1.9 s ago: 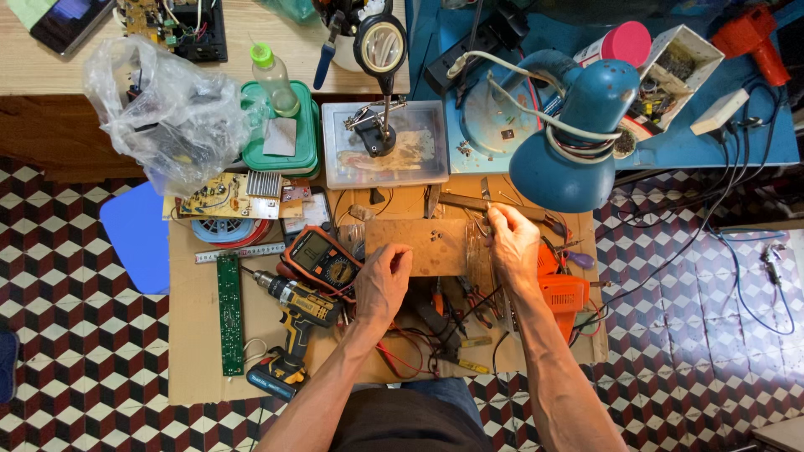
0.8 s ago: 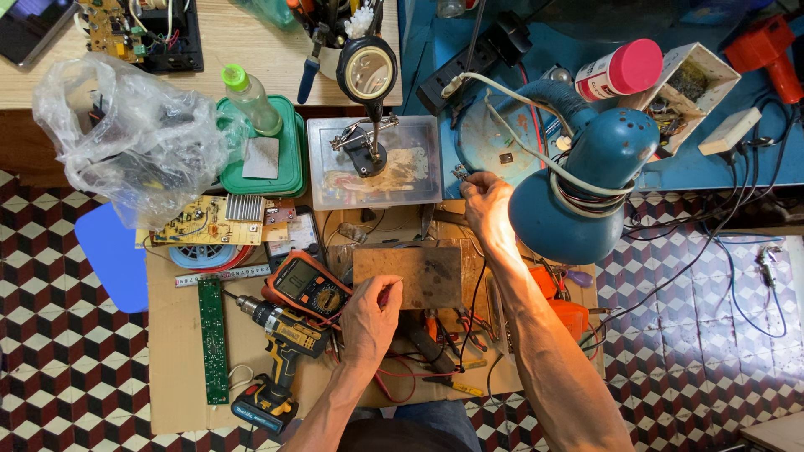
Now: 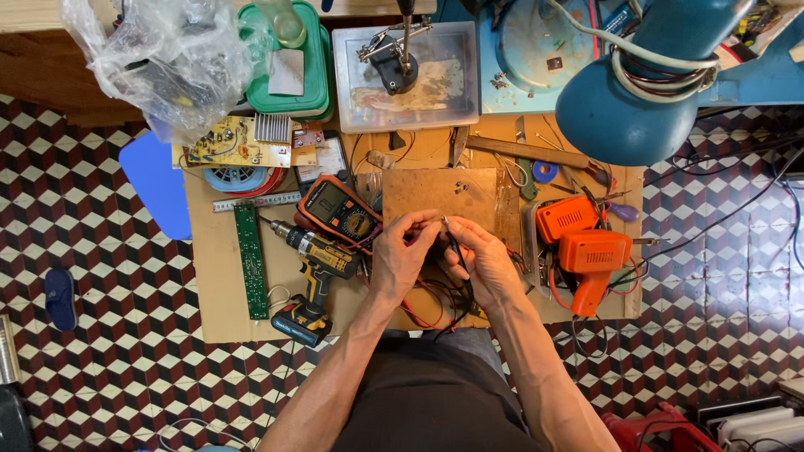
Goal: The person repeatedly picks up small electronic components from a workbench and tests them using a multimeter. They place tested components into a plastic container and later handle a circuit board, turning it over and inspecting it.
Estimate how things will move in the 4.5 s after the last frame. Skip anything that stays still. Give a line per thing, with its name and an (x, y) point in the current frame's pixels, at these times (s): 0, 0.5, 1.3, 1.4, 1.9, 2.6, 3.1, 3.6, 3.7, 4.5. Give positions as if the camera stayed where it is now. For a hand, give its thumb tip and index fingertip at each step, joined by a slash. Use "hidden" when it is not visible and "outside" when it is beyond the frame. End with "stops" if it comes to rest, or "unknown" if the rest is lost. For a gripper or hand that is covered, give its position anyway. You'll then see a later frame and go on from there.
black multimeter probe: (455, 246) (455, 248) (453, 249) (452, 249) (451, 253) (449, 246) (447, 237) (454, 230) (456, 228) (467, 217)
small black electronic component: (443, 218) (444, 219) (445, 218) (444, 218) (441, 218) (440, 221) (441, 220) (448, 214) (450, 212) (460, 203)
right hand: (458, 225)/(445, 220) (456, 225)/(447, 221) (454, 224)/(446, 220) (453, 224)/(445, 220) (450, 229)/(444, 219) (446, 228)/(442, 220) (448, 227)/(445, 221) (450, 227)/(449, 220) (449, 228)/(447, 219) (470, 208)/(469, 203)

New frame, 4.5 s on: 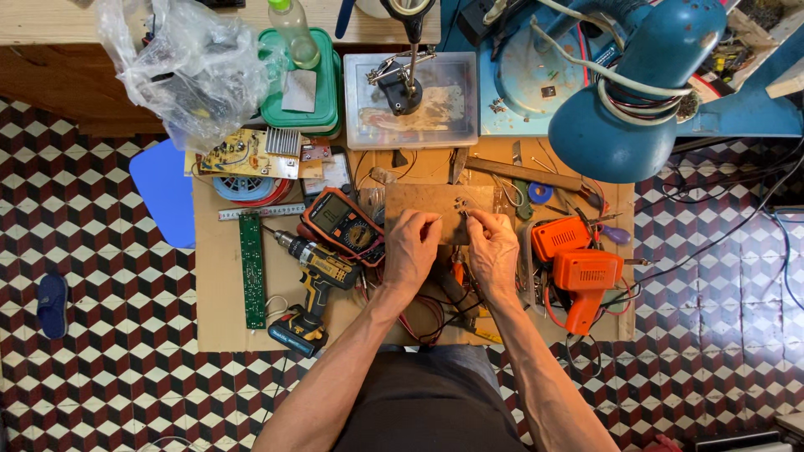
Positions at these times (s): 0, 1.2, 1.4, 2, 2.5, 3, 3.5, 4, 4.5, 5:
black multimeter probe: (467, 226) hidden hidden hidden hidden hidden hidden (471, 262) (472, 252) (464, 240)
red multimeter probe: hidden (496, 253) (511, 258) (515, 247) (505, 239) (471, 263) (452, 260) (411, 214) (425, 214) (425, 219)
small black electronic component: hidden hidden hidden (495, 101) (478, 137) (460, 176) (441, 217) stops
left hand: (437, 220)/(434, 216) (482, 165)/(480, 154) (485, 116)/(481, 96) (485, 108)/(484, 105) (452, 164)/(447, 166) (439, 209)/(431, 208) (427, 221)/(427, 223) (424, 213)/(418, 197) (435, 214)/(432, 207) (440, 226)/(436, 209)
right hand: (471, 217)/(469, 213) (493, 250)/(480, 249) (510, 253)/(495, 248) (513, 244)/(497, 241) (507, 239)/(490, 230) (470, 265)/(458, 255) (449, 277)/(439, 262) (460, 261)/(461, 243) (481, 252)/(471, 239) (466, 234)/(461, 221)

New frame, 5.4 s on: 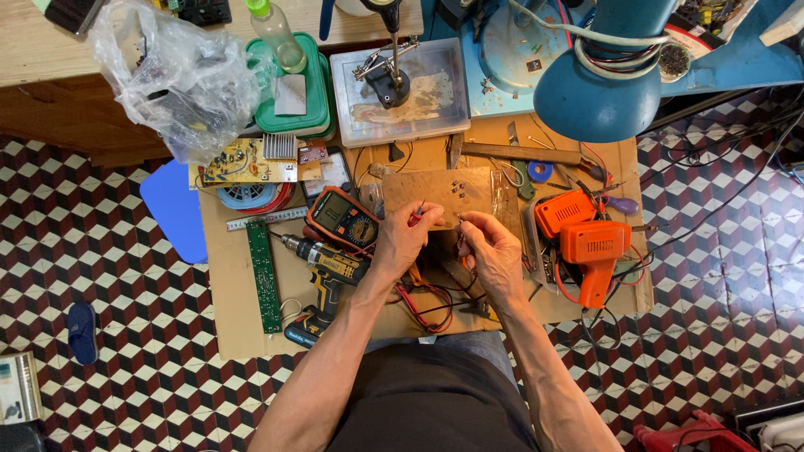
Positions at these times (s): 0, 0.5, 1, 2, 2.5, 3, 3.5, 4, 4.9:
small black electronic component: (441, 220) (450, 218) (453, 217) (455, 208) (454, 211) (450, 214) (450, 217) (451, 217) hidden
left hand: (437, 212)/(436, 213) (440, 215)/(442, 214) (442, 214)/(446, 214) (441, 219)/(437, 210) (441, 217)/(442, 211) (442, 217)/(442, 212) (443, 225)/(444, 218) stops

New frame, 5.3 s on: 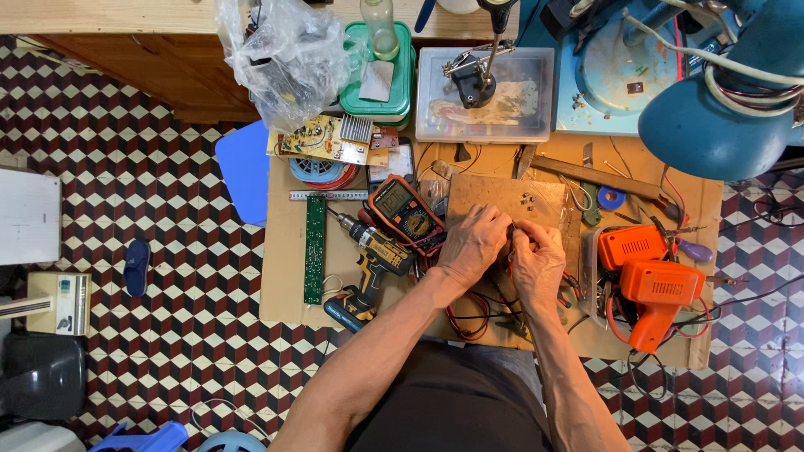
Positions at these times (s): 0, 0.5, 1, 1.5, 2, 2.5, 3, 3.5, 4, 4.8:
black multimeter probe: hidden hidden hidden hidden hidden hidden hidden (526, 226) (533, 241) (578, 296)
red multimeter probe: hidden hidden hidden hidden hidden hidden hidden (484, 228) (521, 241) (586, 264)
left hand: (501, 232)/(504, 226) (501, 231)/(502, 224) (503, 228)/(502, 221) (503, 226)/(503, 218) (502, 227)/(505, 222) (502, 228)/(505, 223) (504, 224)/(506, 216) (505, 220)/(507, 220) (505, 220)/(510, 219) (560, 129)/(552, 111)
right hand: (517, 231)/(516, 226) (517, 232)/(516, 225) (515, 233)/(515, 226) (517, 233)/(516, 227) (520, 234)/(517, 229) (519, 234)/(518, 227) (525, 230)/(524, 224) (532, 226)/(526, 218) (539, 235)/(528, 229) (595, 266)/(577, 259)

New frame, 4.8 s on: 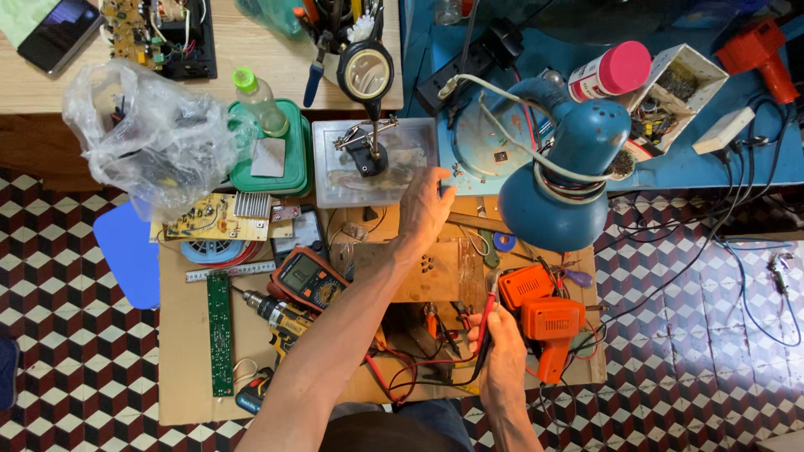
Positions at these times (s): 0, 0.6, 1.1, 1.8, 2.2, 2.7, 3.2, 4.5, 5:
black multimeter probe: (484, 345) (474, 345) (468, 315) (447, 337) (435, 341) (404, 335) (415, 284) (432, 309) (427, 311)
red multimeter probe: (487, 314) (474, 309) (463, 300) (441, 330) (430, 331) (394, 322) (393, 277) stops
small black electronic component: hidden (453, 177) (428, 244) (417, 268) (411, 281) (411, 281) (411, 281) (411, 281) (420, 286)
left hand: (453, 189)/(444, 173) (451, 181)/(448, 178) (419, 245)/(417, 245) (409, 274)/(406, 267) (409, 284)/(400, 268) (388, 292)/(398, 296) (406, 275)/(403, 260) (411, 278)/(404, 269) (416, 282)/(414, 273)
right hand: (495, 316)/(480, 309) (477, 311)/(463, 310) (462, 307)/(457, 299) (445, 325)/(438, 317) (436, 331)/(429, 321) (413, 329)/(406, 315) (419, 284)/(418, 274) (432, 289)/(426, 281) (426, 292)/(419, 280)

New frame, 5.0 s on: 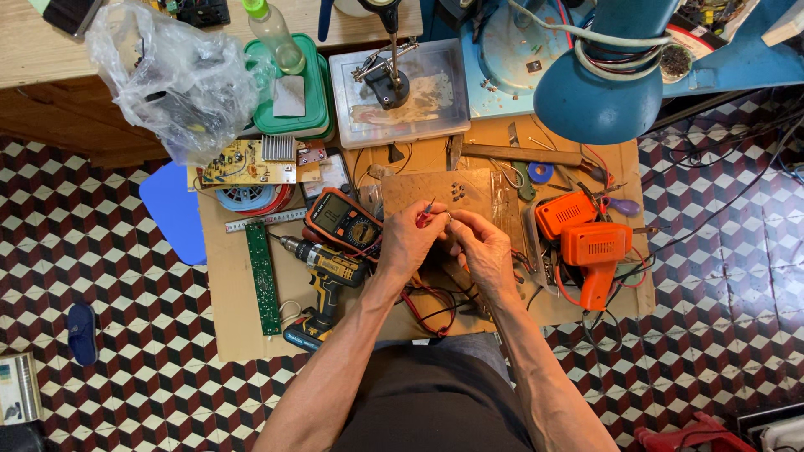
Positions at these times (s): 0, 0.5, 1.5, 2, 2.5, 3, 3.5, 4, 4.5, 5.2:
black multimeter probe: (457, 245) (456, 243) (455, 233) (459, 233) (464, 233) (468, 233) hidden hidden hidden hidden
red multimeter probe: (423, 218) (425, 220) (431, 226) hidden hidden hidden hidden (480, 258) (491, 251) (473, 263)
small black electronic component: (448, 215) (449, 215) (451, 214) (457, 216) (453, 221) (448, 191) hidden hidden hidden hidden
left hand: (444, 216)/(442, 209) (448, 218)/(442, 211) (441, 221)/(441, 215) (446, 222)/(448, 214) (446, 231)/(446, 223) (440, 200)/(443, 193) (466, 219)/(465, 217) (472, 101)/(465, 82) (481, 90)/(477, 82) (438, 206)/(435, 198)
right hand: (455, 224)/(448, 215) (457, 223)/(450, 216) (461, 221)/(455, 217) (464, 222)/(459, 217) (464, 226)/(461, 218) (473, 227)/(474, 218) (476, 238)/(462, 238) (487, 237)/(473, 239) (500, 224)/(485, 240) (476, 251)/(465, 245)

